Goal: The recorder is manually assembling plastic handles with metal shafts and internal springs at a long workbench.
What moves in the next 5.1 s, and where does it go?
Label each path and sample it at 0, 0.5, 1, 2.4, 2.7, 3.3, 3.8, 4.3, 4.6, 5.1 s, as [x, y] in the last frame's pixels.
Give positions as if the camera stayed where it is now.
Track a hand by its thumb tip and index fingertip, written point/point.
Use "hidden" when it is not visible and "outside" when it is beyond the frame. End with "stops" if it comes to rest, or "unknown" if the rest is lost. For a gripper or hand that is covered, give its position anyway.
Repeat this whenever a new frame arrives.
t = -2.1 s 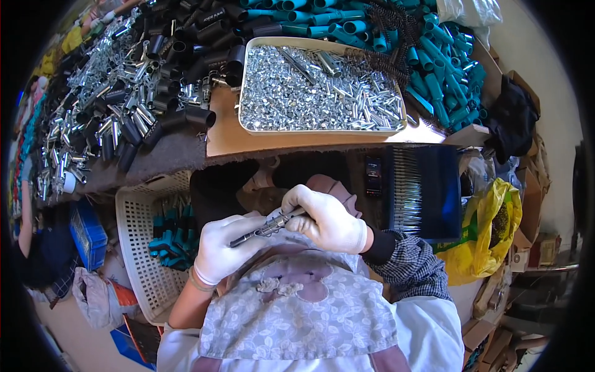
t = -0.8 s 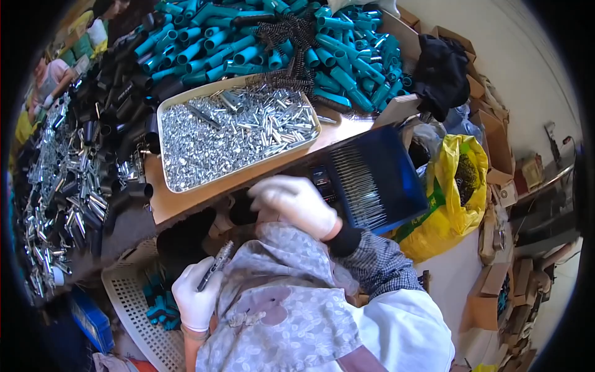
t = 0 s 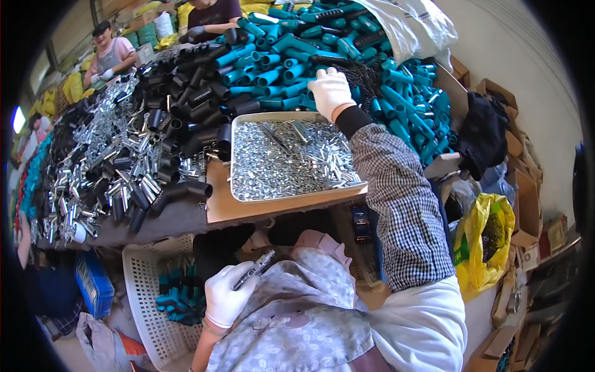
steel shaft mechanism: [254, 270] [243, 260] [255, 277] hidden hidden hidden hidden hidden hidden hidden
teal slotted plastic sleeve: hidden [264, 161] [286, 262] [279, 266] [283, 261] [276, 263] [277, 272] [277, 259] [276, 263] [266, 256]
left hand: [255, 278]/[250, 266] [245, 268]/[239, 256] [261, 284]/[258, 265] [277, 282]/[274, 260] [281, 274]/[279, 256] [280, 274]/[277, 251] [282, 280]/[278, 260] [267, 273]/[270, 253] [271, 279]/[267, 256] [261, 272]/[255, 241]
right hand: [317, 91]/[314, 87] [285, 174]/[275, 153] [298, 265]/[291, 253] [309, 168]/[307, 167] [287, 238]/[286, 239] [282, 252]/[283, 246] [289, 270]/[293, 257] [281, 207]/[281, 198] [290, 166]/[293, 163] [278, 196]/[276, 192]

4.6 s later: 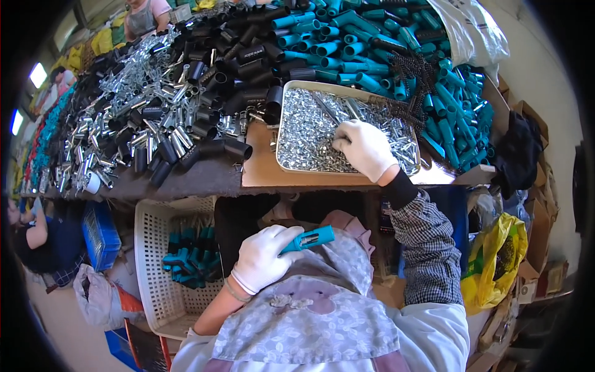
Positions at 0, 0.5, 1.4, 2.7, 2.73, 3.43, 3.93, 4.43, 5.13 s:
teal slotted plastic sleeve: [308, 240] [299, 230] [312, 230] [304, 255] [305, 256] [296, 250] [295, 251] [293, 231] [256, 218]
left hand: [299, 255]/[299, 231] [290, 247]/[290, 213] [297, 240]/[308, 200] [290, 268]/[298, 228] [291, 267]/[298, 227] [289, 260]/[290, 226] [294, 261]/[288, 234] [279, 251]/[281, 223] [253, 237]/[254, 217]
right hand: [337, 140]/[340, 138] [324, 169]/[322, 164] [306, 212]/[301, 209] [301, 242]/[295, 240] [301, 243]/[295, 241] [302, 257]/[296, 246] [306, 257]/[300, 243] [327, 233]/[316, 227] [277, 223]/[277, 217]

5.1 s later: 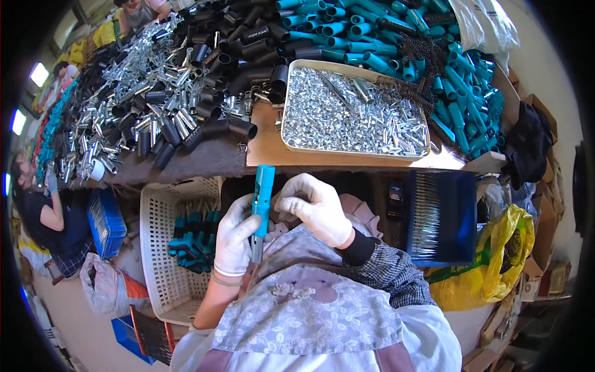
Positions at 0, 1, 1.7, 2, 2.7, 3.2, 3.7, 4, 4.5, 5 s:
steel shaft mechanism: [258, 249] [228, 247] hidden hidden [235, 252] [254, 255] [258, 252] [270, 258] hidden hidden
teal slotted plastic sleeve: [262, 199] [216, 195] [232, 221] [234, 229] [237, 203] [273, 210] [273, 203] [293, 215] [283, 231] [286, 228]
black plastic grip tube: [243, 127] [243, 127] [243, 127] [243, 127] [239, 112] [291, 160] [315, 180] [319, 167] [305, 220] [305, 214]
left hand: [258, 218]/[260, 198] [208, 217]/[224, 193] [239, 231]/[228, 203] [246, 235]/[225, 203] [228, 214]/[238, 200] [264, 223]/[273, 206] [260, 216]/[270, 201] [282, 220]/[295, 210] [310, 238]/[299, 209] [312, 233]/[300, 209]
right hand: [283, 203]/[283, 198] [211, 204]/[212, 191] [256, 223]/[238, 202] [258, 226]/[238, 213] [248, 118]/[248, 102] [310, 152]/[289, 128] [317, 178]/[301, 154] [323, 164]/[314, 142] [321, 213]/[310, 200] [396, 104]/[402, 101]

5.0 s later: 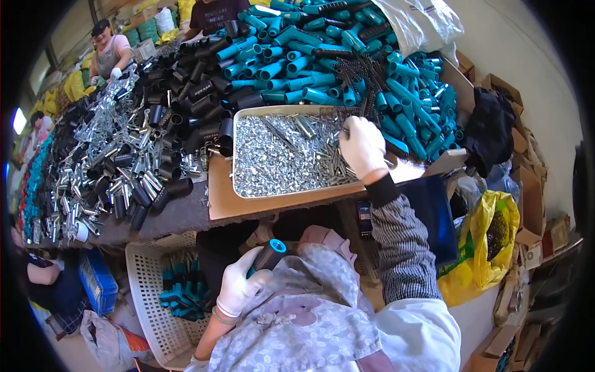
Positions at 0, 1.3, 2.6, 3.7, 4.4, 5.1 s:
teal slotted plastic sleeve: [254, 271] [243, 262] [227, 271] [243, 287] hidden hidden
black plastic grip tube: [269, 256] [259, 245] [241, 254] [256, 279] [227, 273] [246, 273]
dark coil spring: hidden [274, 226] [255, 235] hidden hidden hidden
teal pistol-grip handle: hidden [317, 42] [287, 203] [296, 252] [254, 247] [258, 253]
left hand: [276, 272]/[266, 251] [271, 265]/[253, 238] [251, 271]/[238, 243] [256, 291]/[248, 276] [251, 282]/[241, 274] [260, 287]/[252, 280]
right hand: [342, 131]/[348, 127] [327, 44]/[323, 42] [299, 219]/[295, 178] [312, 215]/[287, 204] [292, 238]/[272, 223] [279, 267]/[262, 263]

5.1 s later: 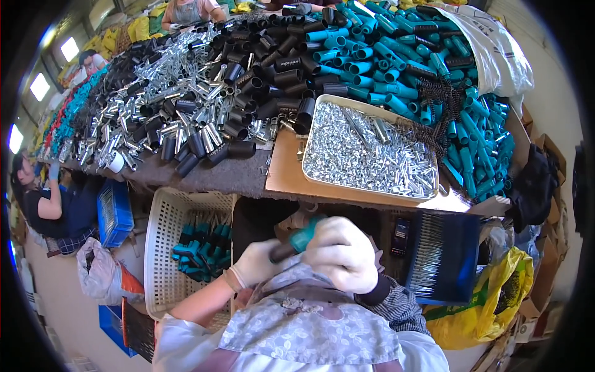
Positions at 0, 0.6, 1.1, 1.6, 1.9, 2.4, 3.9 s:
steel shaft mechanism: hidden [294, 205] [330, 212] [323, 220] [304, 223] [298, 241] [299, 254]
teal slotted plastic sleeve: hidden [312, 233] [335, 237] [337, 238] [323, 239] [324, 253] [325, 259]
black plastic grip tube: [283, 251] [327, 259] [340, 261] hidden hidden hidden hidden
teal pistol-grip handle: [307, 234] [342, 280] [343, 277] [362, 259] [369, 251] [382, 254] [381, 256]
left hand: [289, 268]/[284, 259] [295, 154]/[299, 148] [289, 162]/[293, 155] [287, 172]/[286, 156] [295, 218]/[293, 206] [292, 243]/[288, 232] [278, 256]/[281, 244]
right hand: [331, 254]/[317, 245] [312, 247]/[306, 242] [330, 239]/[320, 220] [324, 241]/[323, 217] [309, 244]/[312, 220] [310, 257]/[312, 236] [310, 266]/[311, 248]

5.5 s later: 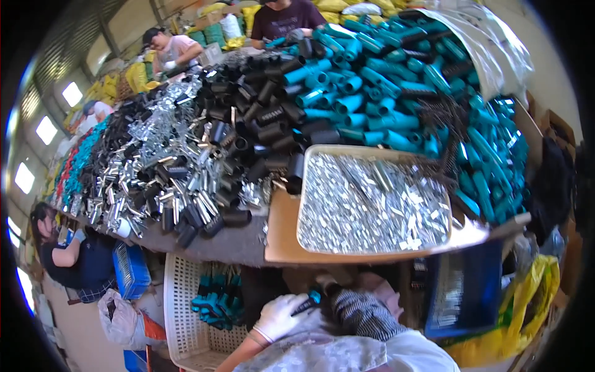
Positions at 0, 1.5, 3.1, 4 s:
left hand: [312, 315]/[308, 299] [319, 290]/[316, 282] [204, 182]/[204, 167] [222, 266]/[230, 257]
right hand: [317, 274]/[317, 271] [309, 266]/[312, 261] outside [282, 266]/[268, 265]

